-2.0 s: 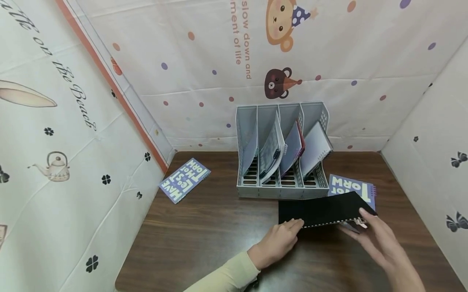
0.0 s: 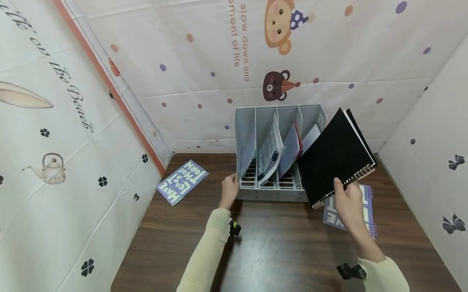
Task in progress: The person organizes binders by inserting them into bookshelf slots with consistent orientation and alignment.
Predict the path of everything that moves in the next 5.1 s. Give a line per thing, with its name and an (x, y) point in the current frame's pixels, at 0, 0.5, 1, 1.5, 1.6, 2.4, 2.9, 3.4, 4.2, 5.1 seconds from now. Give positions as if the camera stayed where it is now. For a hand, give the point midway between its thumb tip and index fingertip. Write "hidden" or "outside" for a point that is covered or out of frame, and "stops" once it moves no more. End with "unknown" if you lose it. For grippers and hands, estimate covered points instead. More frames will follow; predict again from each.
black spiral notebook: (336, 157) (321, 154) (312, 144) (296, 136) (290, 135) (294, 136) (289, 135) (291, 140) stops
right hand: (341, 176) (324, 167) (313, 154) (296, 154) (291, 155) (296, 150) (292, 147) (293, 156) (294, 162) (298, 162)

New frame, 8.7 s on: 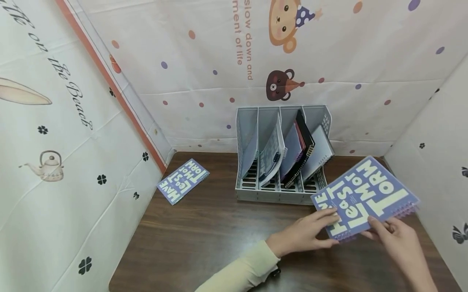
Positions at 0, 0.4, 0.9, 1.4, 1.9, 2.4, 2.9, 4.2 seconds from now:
large purple lettered notebook: (364, 199) (353, 192) (330, 188) (299, 183) (279, 164) (264, 156) (251, 151) (250, 153)
left hand: (341, 232) (263, 184) (239, 184) stops
right hand: (374, 222) (363, 216) (340, 212) (308, 203) (284, 182) (264, 173) (252, 166) (251, 163)

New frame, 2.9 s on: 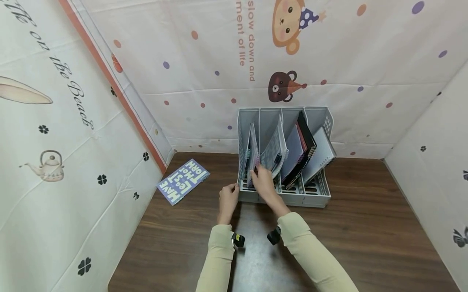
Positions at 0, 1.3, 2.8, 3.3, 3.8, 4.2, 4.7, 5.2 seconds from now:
small blue lettered notebook: (184, 181) (184, 181) (184, 180) (186, 182) (188, 184) (195, 184) (204, 182) (217, 176)
left hand: (239, 185) (239, 185) (190, 193) (192, 197) (193, 201) (200, 198) (206, 205) (213, 196)
right hand: (254, 167) (252, 164) (222, 206) (215, 206) (209, 204) (206, 196) (204, 195) (213, 189)

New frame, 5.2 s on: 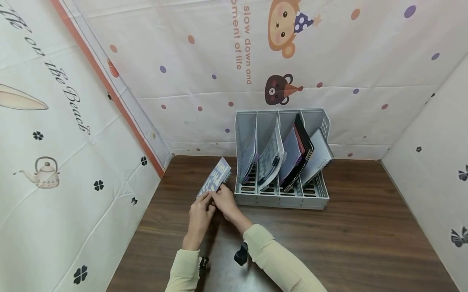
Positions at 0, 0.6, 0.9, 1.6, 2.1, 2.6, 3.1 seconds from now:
small blue lettered notebook: (215, 179) (225, 167) (247, 167) (278, 169) (275, 164) (264, 159) (252, 156)
left hand: (211, 200) (217, 190) (220, 190) (237, 185) stops
right hand: (211, 193) (232, 185) (254, 186) (287, 194) (281, 183) (267, 180) (254, 171)

